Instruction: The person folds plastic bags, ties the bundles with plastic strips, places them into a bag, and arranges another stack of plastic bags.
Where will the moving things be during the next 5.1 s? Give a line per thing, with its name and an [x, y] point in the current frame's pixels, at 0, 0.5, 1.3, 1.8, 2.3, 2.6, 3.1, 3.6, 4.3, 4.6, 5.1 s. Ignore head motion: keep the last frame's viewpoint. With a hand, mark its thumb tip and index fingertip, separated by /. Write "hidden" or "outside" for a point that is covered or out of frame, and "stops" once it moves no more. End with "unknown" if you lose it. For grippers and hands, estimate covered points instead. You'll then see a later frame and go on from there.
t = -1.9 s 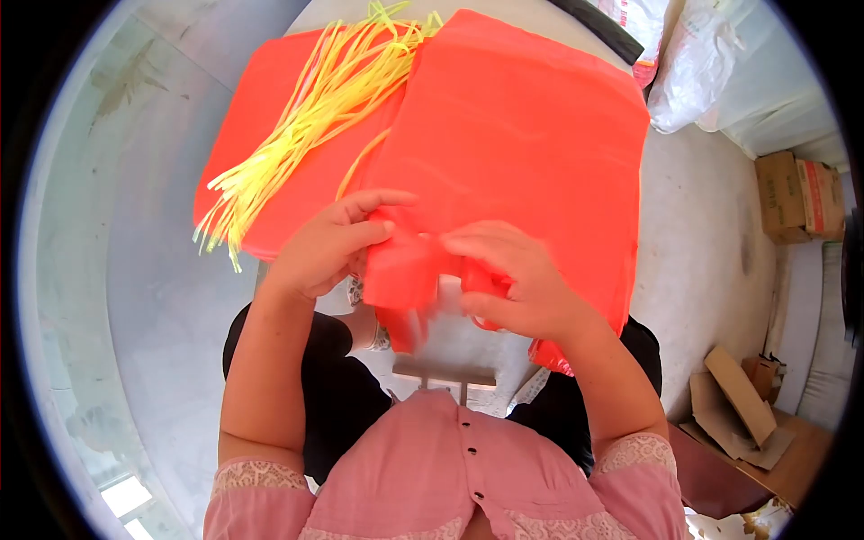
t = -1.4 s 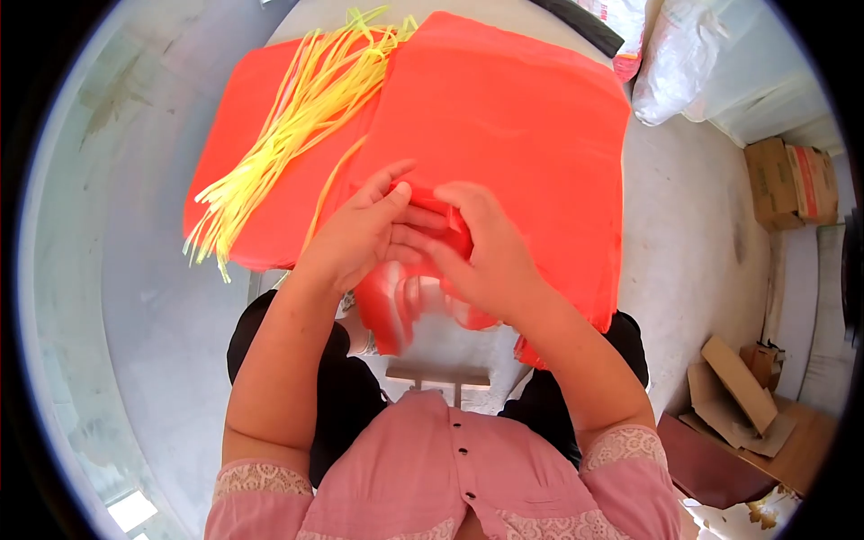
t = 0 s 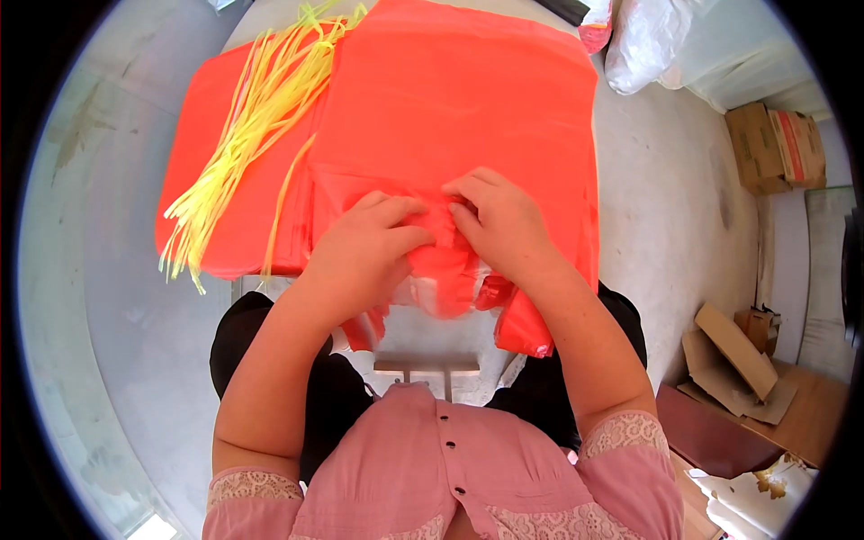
red plastic bag: [456, 135] [467, 136] [505, 143] [521, 153] [514, 151] [515, 152] [508, 149] [494, 141] [487, 140] [489, 139] [481, 134]
left hand: [397, 255]/[424, 236] [405, 240]/[430, 223] [402, 195]/[414, 182] [432, 240]/[448, 228] [425, 253]/[450, 240] [431, 249]/[455, 236] [435, 266]/[464, 250] [437, 271]/[459, 256] [437, 275]/[460, 261] stops
right hand: [459, 205]/[452, 191] [513, 189]/[509, 171] [597, 218]/[601, 181] [633, 327]/[584, 286] [621, 326]/[577, 289] [621, 306]/[586, 277] [562, 272]/[533, 234] [546, 227]/[518, 187] [493, 211]/[488, 160] [492, 205]/[479, 153] [495, 205]/[470, 153]

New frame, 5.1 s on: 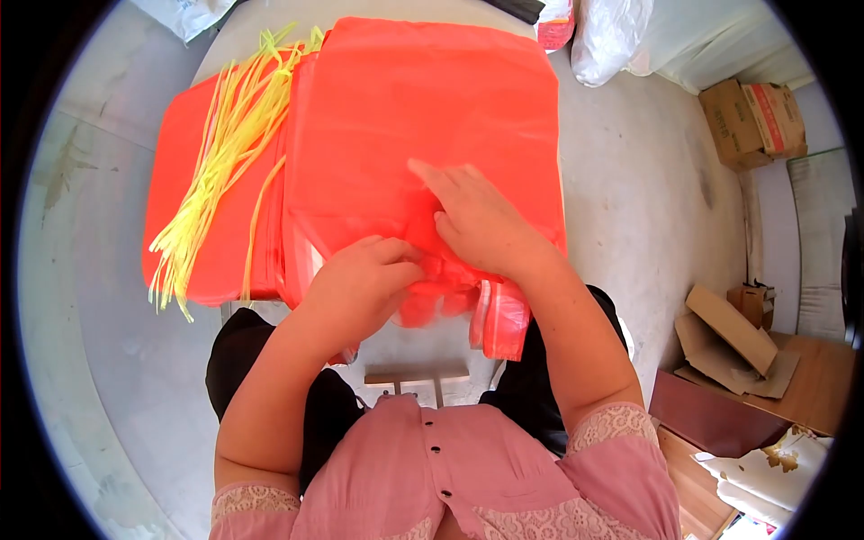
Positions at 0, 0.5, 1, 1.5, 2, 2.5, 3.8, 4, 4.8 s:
red plastic bag: [427, 146] [426, 142] [428, 143] [431, 145] [433, 146] [425, 141] [432, 135] stops
left hand: [397, 289]/[416, 276] [399, 288]/[417, 276] [392, 290]/[416, 276] [403, 278]/[415, 267] [417, 252]/[410, 241] [415, 235]/[401, 232] [376, 255]/[404, 228] [374, 254]/[404, 226] [328, 251]/[342, 228]
right hand: [448, 213]/[419, 166] [449, 216]/[422, 164] [437, 221]/[421, 169] [426, 229]/[409, 184] [424, 218]/[407, 194] [452, 260]/[437, 235] [460, 273]/[438, 239] [463, 271]/[439, 237] [482, 245]/[445, 226]

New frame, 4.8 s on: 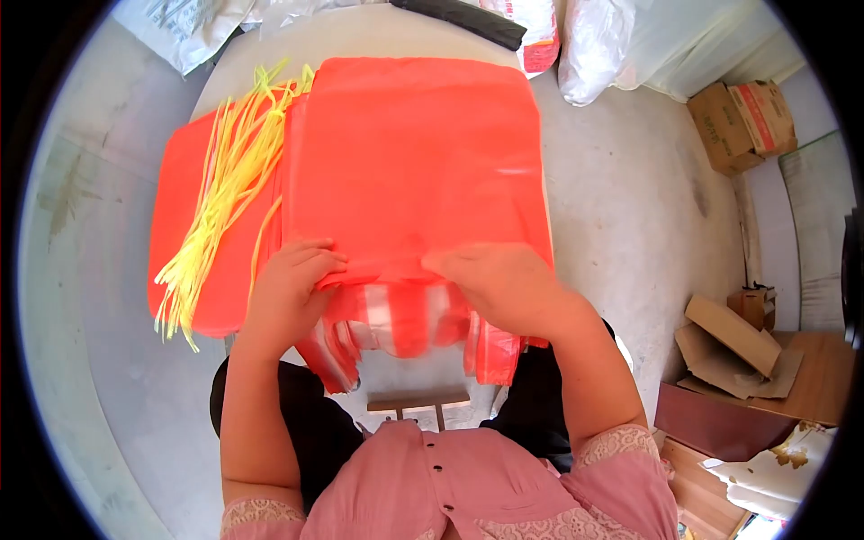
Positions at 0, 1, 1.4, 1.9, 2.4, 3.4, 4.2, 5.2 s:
red plastic bag: [419, 173] [419, 179] [427, 177] [431, 181] [415, 200] [416, 197] [424, 198] [439, 199]
left hand: [324, 289]/[336, 268] [366, 293]/[384, 263] [375, 295]/[392, 269] [401, 312]/[417, 285] [337, 337]/[350, 310] [328, 263]/[314, 272] [321, 258]/[320, 267] [320, 254]/[323, 262]
right hand: [467, 280]/[431, 264] [493, 287]/[476, 259] [519, 288]/[493, 262] [459, 307]/[441, 280] [463, 319]/[459, 313] [516, 265]/[506, 234] [526, 305]/[523, 287] [538, 308]/[541, 250]

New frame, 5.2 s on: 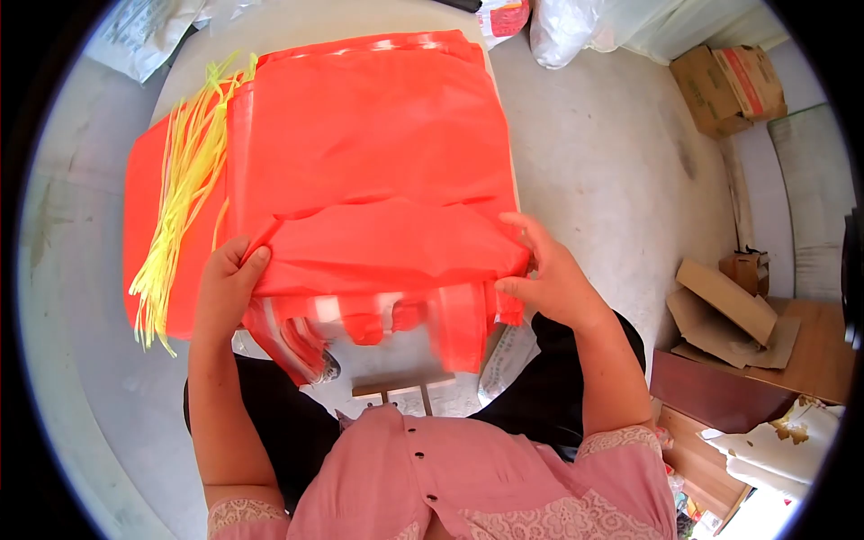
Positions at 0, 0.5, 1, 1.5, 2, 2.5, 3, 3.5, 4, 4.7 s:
red plastic bag: [381, 173] [386, 177] [386, 177] [391, 177] [382, 186] [366, 185] [366, 183] [363, 181] [376, 180] [366, 182]
left hand: [265, 246]/[270, 253] [266, 246]/[268, 257] [263, 242]/[271, 250] [266, 245]/[270, 254] [279, 249]/[261, 257] [290, 238]/[285, 226] [289, 240]/[286, 234] [286, 245]/[282, 238] [324, 256]/[317, 221] [329, 265]/[344, 213]
right hand: [502, 284]/[502, 219] [508, 278]/[499, 221] [503, 280]/[502, 222] [517, 286]/[501, 229] [440, 235]/[442, 191] [357, 234]/[361, 201] [358, 240]/[368, 220] [363, 227]/[371, 197] [386, 250]/[383, 200] [385, 241]/[376, 214]

